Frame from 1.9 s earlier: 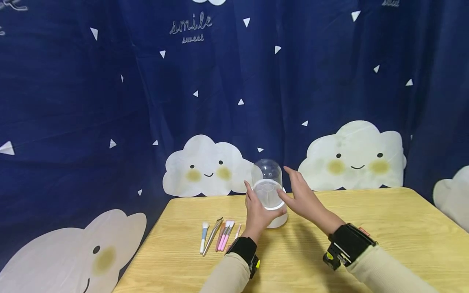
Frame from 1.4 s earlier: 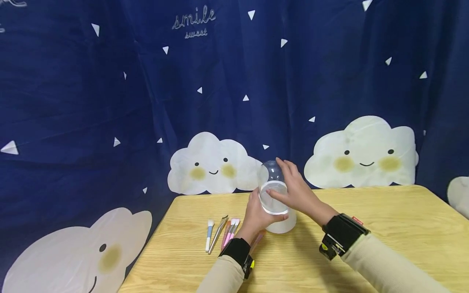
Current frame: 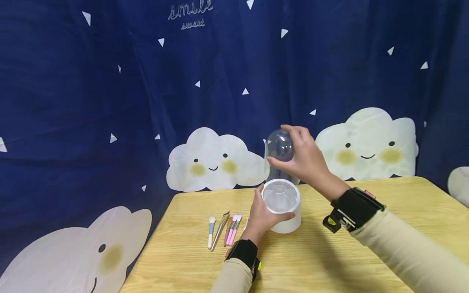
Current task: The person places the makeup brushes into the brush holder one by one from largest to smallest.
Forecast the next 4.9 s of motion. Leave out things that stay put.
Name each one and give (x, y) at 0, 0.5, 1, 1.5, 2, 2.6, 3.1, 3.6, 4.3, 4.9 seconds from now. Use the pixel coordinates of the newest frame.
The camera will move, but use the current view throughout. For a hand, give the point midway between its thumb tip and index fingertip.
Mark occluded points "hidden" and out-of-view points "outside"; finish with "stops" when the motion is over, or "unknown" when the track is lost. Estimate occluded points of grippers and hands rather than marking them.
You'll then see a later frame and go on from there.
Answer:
clear plastic dome lid: (280, 156) (326, 182) (322, 200) (323, 201) (328, 198) stops
gold makeup brush: (221, 230) (221, 230) (221, 230) (221, 230) (221, 230) (221, 230) (221, 229) (221, 228) (219, 219) (250, 186)
left hand: (281, 198) (281, 199) (281, 199) (279, 200) (276, 202) (277, 201) (241, 199) (222, 224) (222, 217) (253, 184)
right hand: (278, 145) (325, 165) (319, 187) (319, 184) (300, 180) (295, 192) (294, 192) (294, 192) (294, 194) (287, 184)

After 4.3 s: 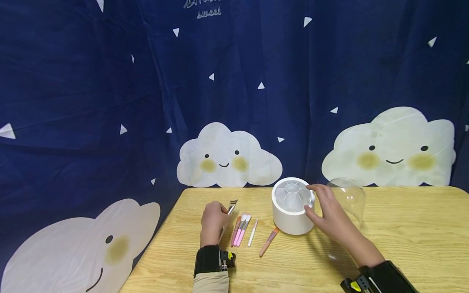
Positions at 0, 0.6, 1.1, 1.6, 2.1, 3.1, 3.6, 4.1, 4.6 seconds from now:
gold makeup brush: (226, 219) (261, 187) (287, 187) (295, 185) (311, 173) (310, 174) (303, 179) (299, 184) (298, 187)
left hand: (230, 217) (264, 185) (291, 189) (293, 191) (289, 201) (292, 210) stops
right hand: (308, 198) (301, 187) (289, 188) (297, 184) (315, 171) (313, 173) (306, 176) (301, 183) (300, 186)

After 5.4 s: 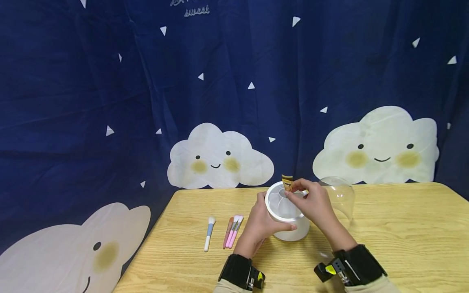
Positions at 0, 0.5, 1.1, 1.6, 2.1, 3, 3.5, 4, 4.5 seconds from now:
white round brush holder: (288, 212) (287, 212) (287, 212) (287, 212) (283, 208) (281, 206) stops
gold makeup brush: (287, 190) (286, 191) (285, 192) (285, 192) (282, 190) (277, 186) stops
left hand: (285, 208) (285, 209) (285, 210) (285, 208) (281, 204) (277, 202) (276, 201) (264, 201) (220, 216)

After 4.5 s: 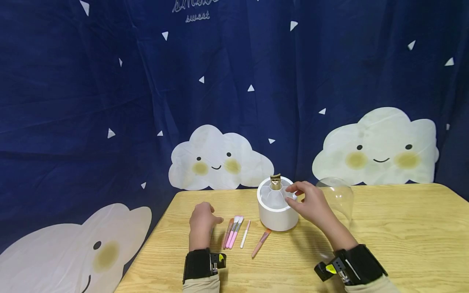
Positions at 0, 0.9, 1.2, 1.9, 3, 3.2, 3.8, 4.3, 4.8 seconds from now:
blue and white makeup brush: (210, 232) (210, 231) (211, 228) (226, 211) (254, 195) (259, 195) (277, 196) (279, 196) (288, 190)
left hand: (220, 216) (210, 232) (214, 228) (228, 208) (256, 194) (261, 193) (279, 195) (280, 196) (275, 193)
right hand: (289, 195) (288, 197) (288, 198) (288, 198) (288, 196) (286, 195) (279, 194) (281, 193) (290, 186)

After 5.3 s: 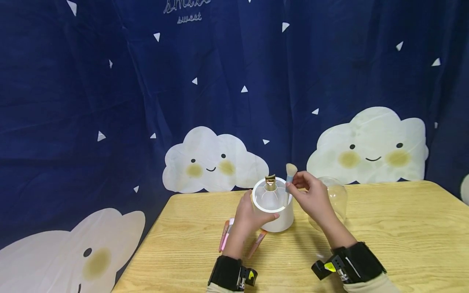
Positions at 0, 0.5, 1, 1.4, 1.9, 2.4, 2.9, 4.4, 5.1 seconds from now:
blue and white makeup brush: (289, 186) (288, 186) (287, 186) (287, 187) (287, 187) (289, 185) (291, 181) (284, 189) (281, 192)
left hand: (269, 202) (272, 201) (271, 203) (272, 209) (271, 211) (268, 214) stops

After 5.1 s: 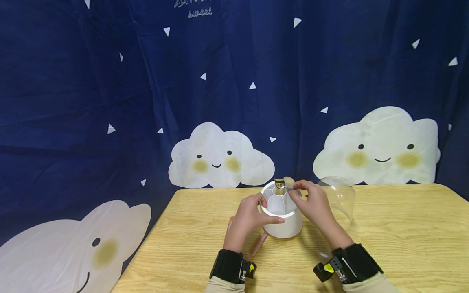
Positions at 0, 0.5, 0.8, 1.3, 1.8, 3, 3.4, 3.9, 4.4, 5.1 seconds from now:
pink makeup brush with white bristles: (237, 231) (237, 231) (237, 231) (237, 231) (237, 231) (237, 231) (237, 231) (236, 231) (237, 228) (237, 212)
left hand: (276, 214) (276, 214) (275, 214) (272, 214) (273, 211) (239, 219) (238, 230) (236, 231) (237, 228) (239, 213)

